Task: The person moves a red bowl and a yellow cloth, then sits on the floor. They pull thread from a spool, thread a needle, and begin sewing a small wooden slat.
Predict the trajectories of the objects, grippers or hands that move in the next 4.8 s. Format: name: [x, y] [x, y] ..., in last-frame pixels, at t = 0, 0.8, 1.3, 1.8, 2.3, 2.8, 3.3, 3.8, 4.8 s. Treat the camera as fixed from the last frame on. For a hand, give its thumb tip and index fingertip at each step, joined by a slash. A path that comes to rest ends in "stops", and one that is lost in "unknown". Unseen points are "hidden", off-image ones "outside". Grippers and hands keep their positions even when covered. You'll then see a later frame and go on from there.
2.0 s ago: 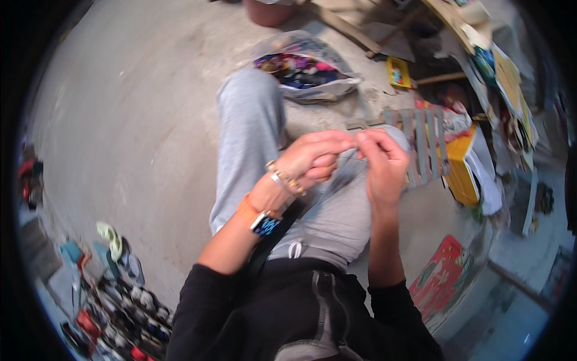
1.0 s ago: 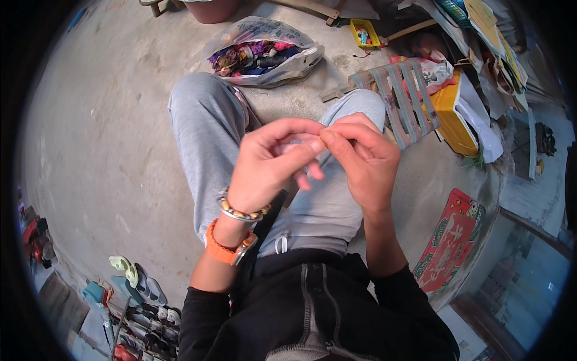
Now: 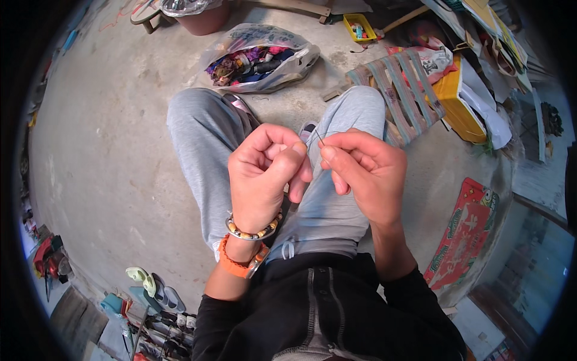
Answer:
sewing needle: [320, 138] [316, 142] [314, 140] [321, 142] [339, 165] hidden hidden hidden [270, 156]
black sewing thread: [310, 143] [310, 136] [309, 136] [324, 133] [347, 221] hidden hidden hidden [258, 166]
left hand: [296, 147]/[298, 147] [301, 145]/[301, 145] [297, 143]/[297, 143] [304, 150]/[304, 150] outside [272, 319]/[267, 300] [247, 274]/[246, 259] [269, 198]/[268, 194] [242, 164]/[239, 170]
right hand: [328, 153]/[325, 144] [326, 154]/[322, 147] [323, 154]/[319, 147] [328, 155]/[327, 148] [345, 178]/[341, 173] [450, 217]/[442, 204] [400, 345]/[391, 348] [434, 256]/[441, 257] [281, 175]/[278, 164]

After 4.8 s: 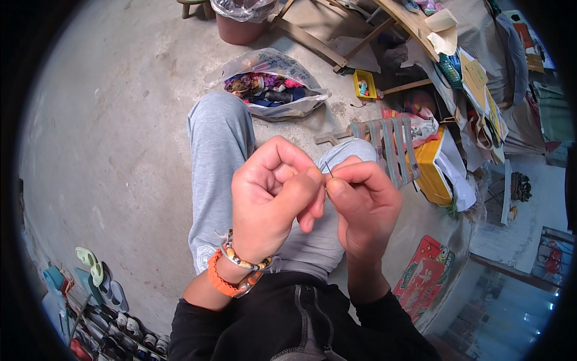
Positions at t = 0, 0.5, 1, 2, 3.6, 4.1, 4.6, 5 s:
black sewing thread: [325, 175] [326, 169] [324, 166] stops

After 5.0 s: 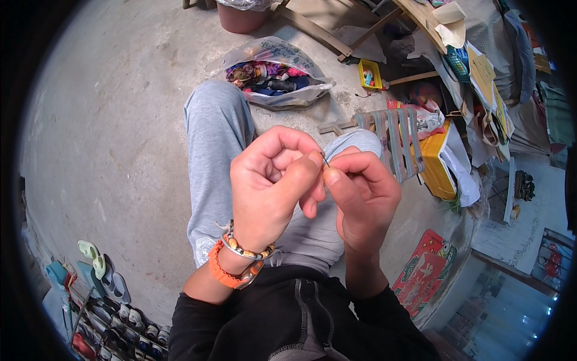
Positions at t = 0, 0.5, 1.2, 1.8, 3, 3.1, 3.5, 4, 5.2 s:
sewing needle: [325, 161] [324, 161] [321, 163] [319, 168] [408, 157] [439, 162] hidden hidden hidden
black sewing thread: [324, 157] [322, 156] [318, 158] [318, 166] [353, 156] [372, 156] [391, 162] [376, 182] [333, 208]
left hand: [314, 155]/[316, 154] [313, 158]/[316, 154] [314, 161]/[314, 156] [308, 161]/[310, 159] [285, 130]/[287, 140] [289, 130]/[291, 140] [280, 130]/[282, 138] [289, 132]/[291, 136] [320, 189]/[321, 194]
right hand: [333, 175]/[333, 170] [330, 176]/[331, 171] [328, 177]/[329, 172] [320, 177]/[326, 180] [418, 167]/[418, 162] [450, 169]/[445, 164] [504, 195]/[500, 192] [467, 236]/[464, 237] [339, 185]/[340, 179]

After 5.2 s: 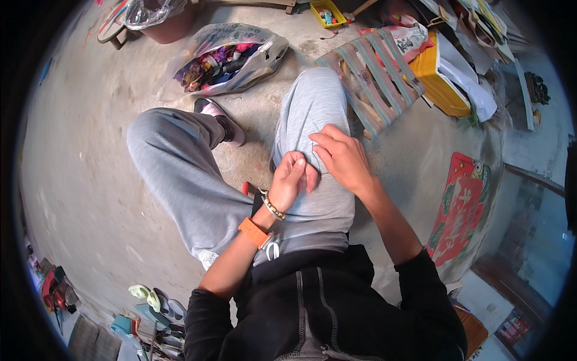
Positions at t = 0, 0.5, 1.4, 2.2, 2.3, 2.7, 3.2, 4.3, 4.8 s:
black sewing thread: [323, 173] [311, 154] [305, 157] [311, 155] [312, 155] [310, 146] [309, 143] [301, 149] [297, 153]
left hand: [301, 158]/[305, 163] [297, 146]/[304, 147] [297, 158]/[304, 160] [299, 162]/[307, 163] [299, 161]/[306, 163] [291, 153]/[295, 154] [288, 148]/[293, 148] [293, 156]/[291, 152] [290, 155]/[292, 151]
right hand: [319, 146]/[317, 139] [319, 148]/[319, 146] [314, 160]/[311, 153] [321, 150]/[321, 149] [322, 149]/[323, 147] [327, 142]/[331, 143] [327, 138]/[330, 140] [309, 151]/[311, 151] [308, 159]/[300, 146]

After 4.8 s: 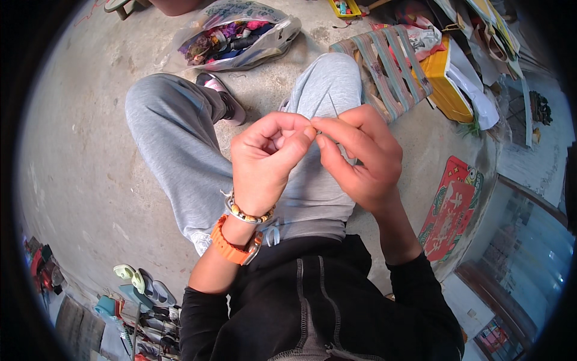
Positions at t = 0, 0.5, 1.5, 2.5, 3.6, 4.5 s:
left hand: [308, 133]/[310, 129] [312, 136]/[309, 129] [311, 132]/[310, 129] [314, 139]/[314, 135] [297, 136]/[295, 134] [303, 140]/[303, 136]
right hand: [327, 139]/[324, 124] [327, 136]/[327, 124] [330, 140]/[333, 134] [329, 136]/[337, 134] [330, 136]/[335, 131] [330, 143]/[332, 135]

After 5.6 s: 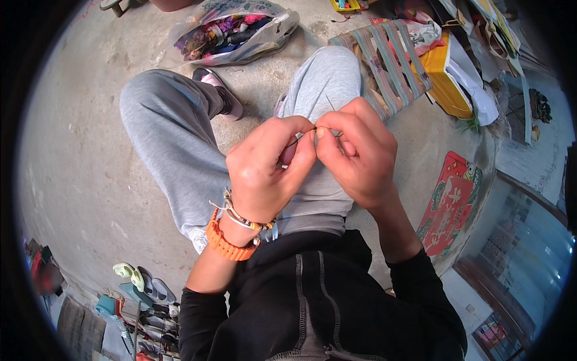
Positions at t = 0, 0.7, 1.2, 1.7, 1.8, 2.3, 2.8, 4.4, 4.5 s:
black sewing thread: [316, 129] [314, 131] [316, 133] [319, 132] [320, 131] [299, 132] [289, 108] [273, 91] [272, 91]
left hand: [308, 135]/[306, 132] [306, 137]/[306, 133] [306, 141]/[307, 137] [308, 141]/[306, 135] [306, 140]/[306, 136] [291, 132]/[292, 127] [280, 111]/[286, 107] [267, 95]/[273, 92] [267, 95]/[272, 92]
right hand: [326, 130]/[323, 125] [323, 141]/[328, 136] [323, 139]/[329, 136] [328, 135]/[334, 134] [328, 135]/[337, 134] [327, 127]/[324, 97] [349, 165]/[350, 157] unknown

